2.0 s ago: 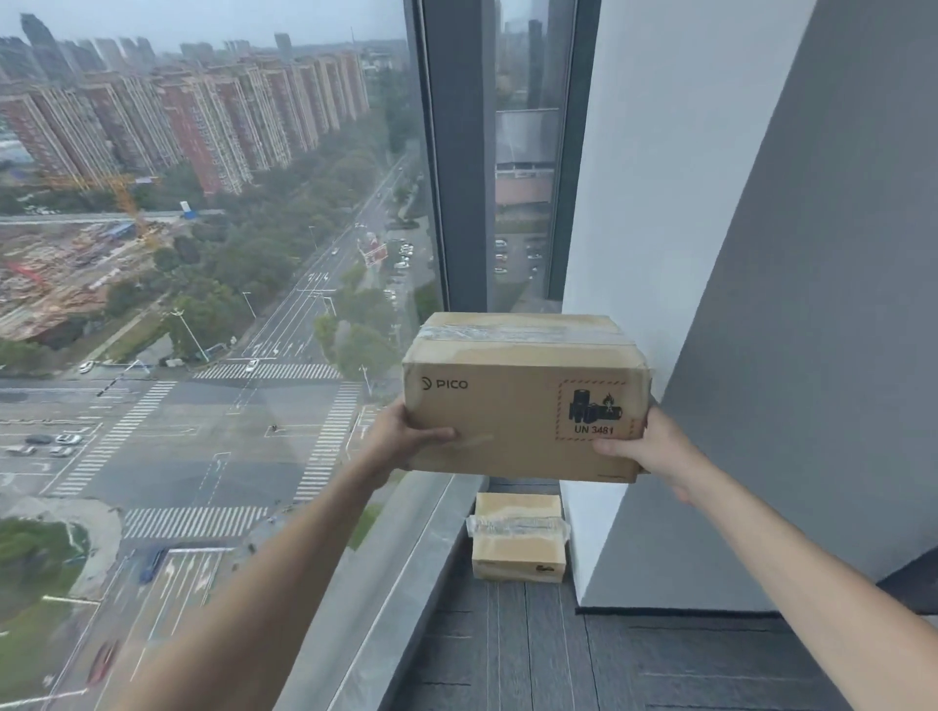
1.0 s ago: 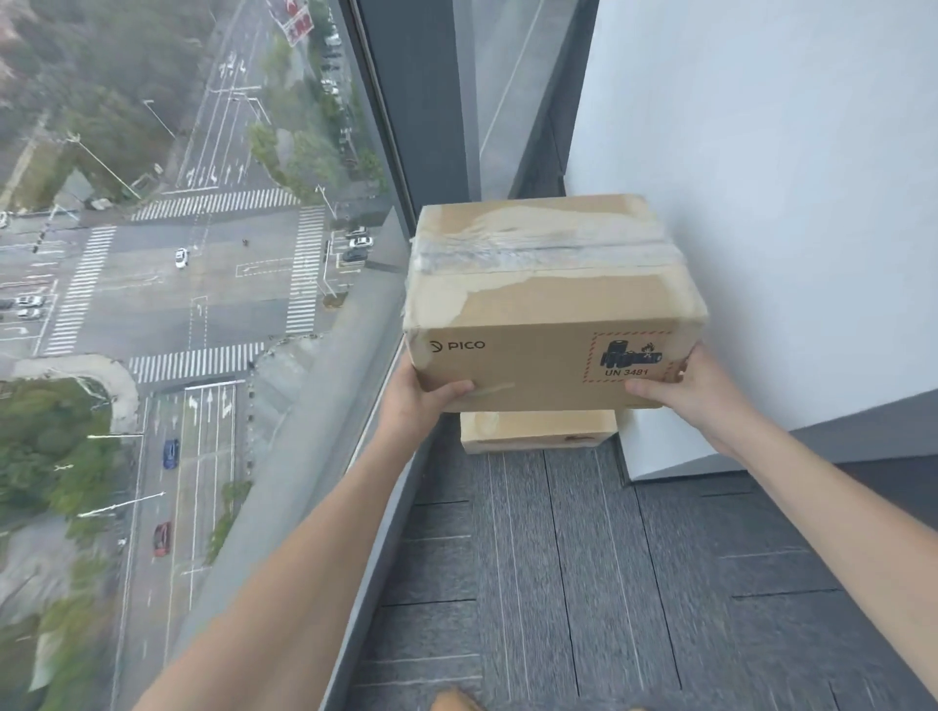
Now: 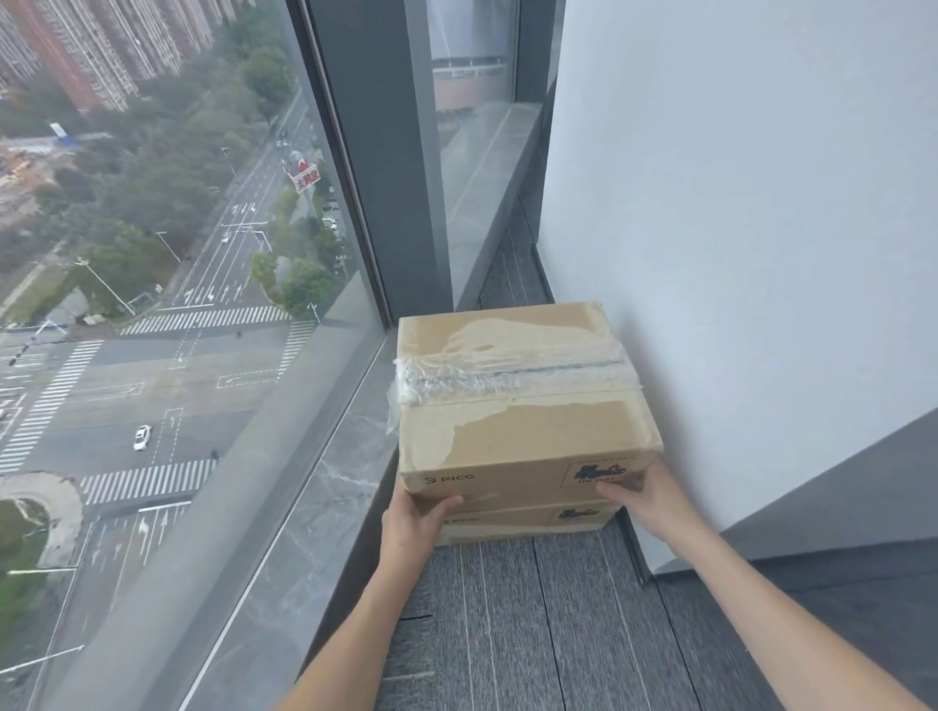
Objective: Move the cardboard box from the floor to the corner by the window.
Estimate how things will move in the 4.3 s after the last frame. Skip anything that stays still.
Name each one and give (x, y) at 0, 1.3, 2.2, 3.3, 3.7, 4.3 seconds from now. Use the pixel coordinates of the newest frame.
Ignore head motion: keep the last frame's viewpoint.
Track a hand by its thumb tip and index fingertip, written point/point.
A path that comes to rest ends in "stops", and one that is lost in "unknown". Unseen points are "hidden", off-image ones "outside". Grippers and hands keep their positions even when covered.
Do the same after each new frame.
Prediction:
cardboard box with clear tape: (522, 405) (556, 396) (556, 396) hidden hidden hidden
left hand: (462, 498)/(428, 470) (473, 599)/(447, 551) unknown
right hand: (593, 491)/(607, 473) (696, 617)/(692, 531) unknown

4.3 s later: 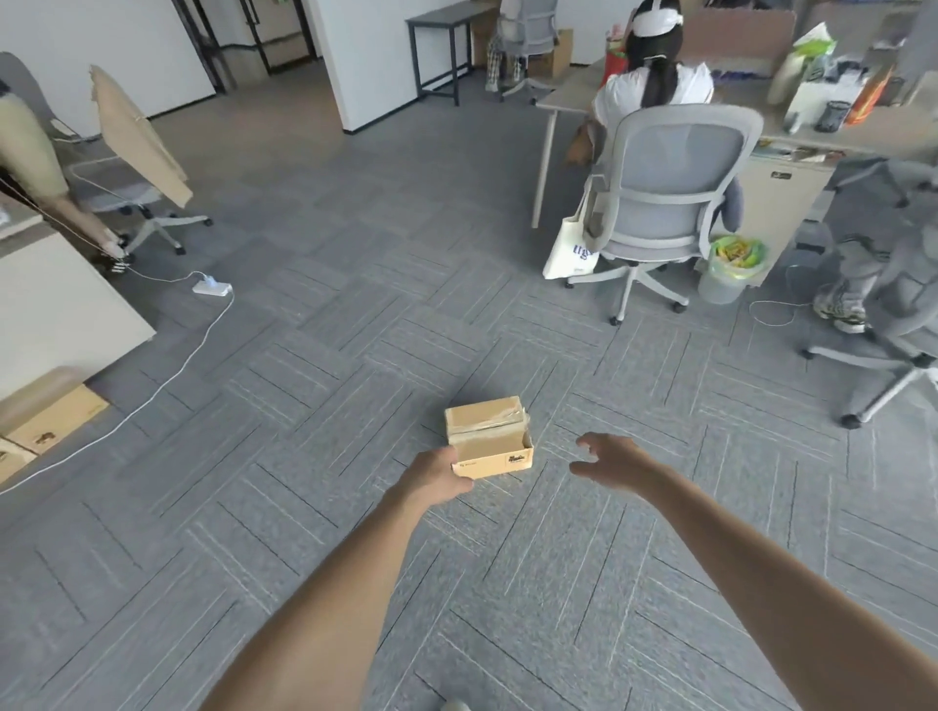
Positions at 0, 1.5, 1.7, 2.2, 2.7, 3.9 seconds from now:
cardboard box with torn corner: (490, 437) (490, 437) (487, 436) (487, 434) (480, 394) (695, 47)
left hand: (472, 481)/(464, 459) (477, 480)/(462, 474) (472, 472)/(456, 466) (472, 465)/(463, 455) (465, 414)/(458, 420) (626, 67)/(611, 62)
right hand: (571, 469)/(578, 444) (525, 462)/(535, 451) (517, 458)/(529, 447) (516, 460)/(521, 448) (507, 412)/(513, 408) (722, 70)/(762, 52)

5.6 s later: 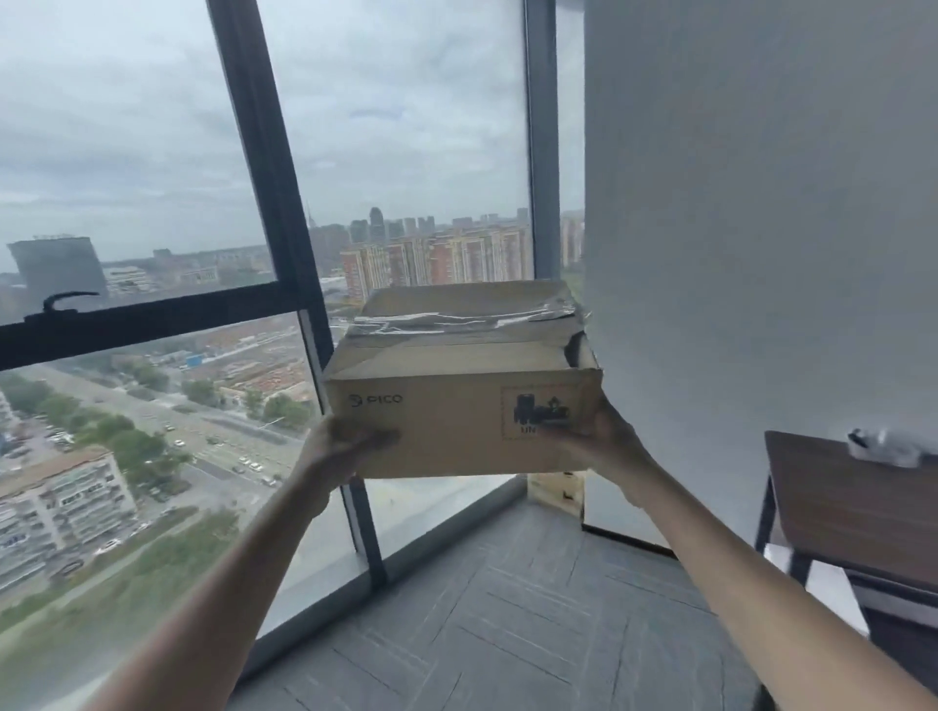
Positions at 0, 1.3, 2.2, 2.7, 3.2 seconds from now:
cardboard box with torn corner: (465, 378) (514, 314) (542, 371) (552, 415) (555, 430)
left hand: (402, 438)/(384, 420) (490, 330)/(487, 326) (519, 381)/(517, 377) (527, 426)/(524, 420) (530, 441)/(529, 439)
right hand: (532, 433)/(550, 386) (532, 326)/(543, 319) (552, 384)/(560, 380) (559, 433)/(564, 434) (564, 451)/(567, 455)

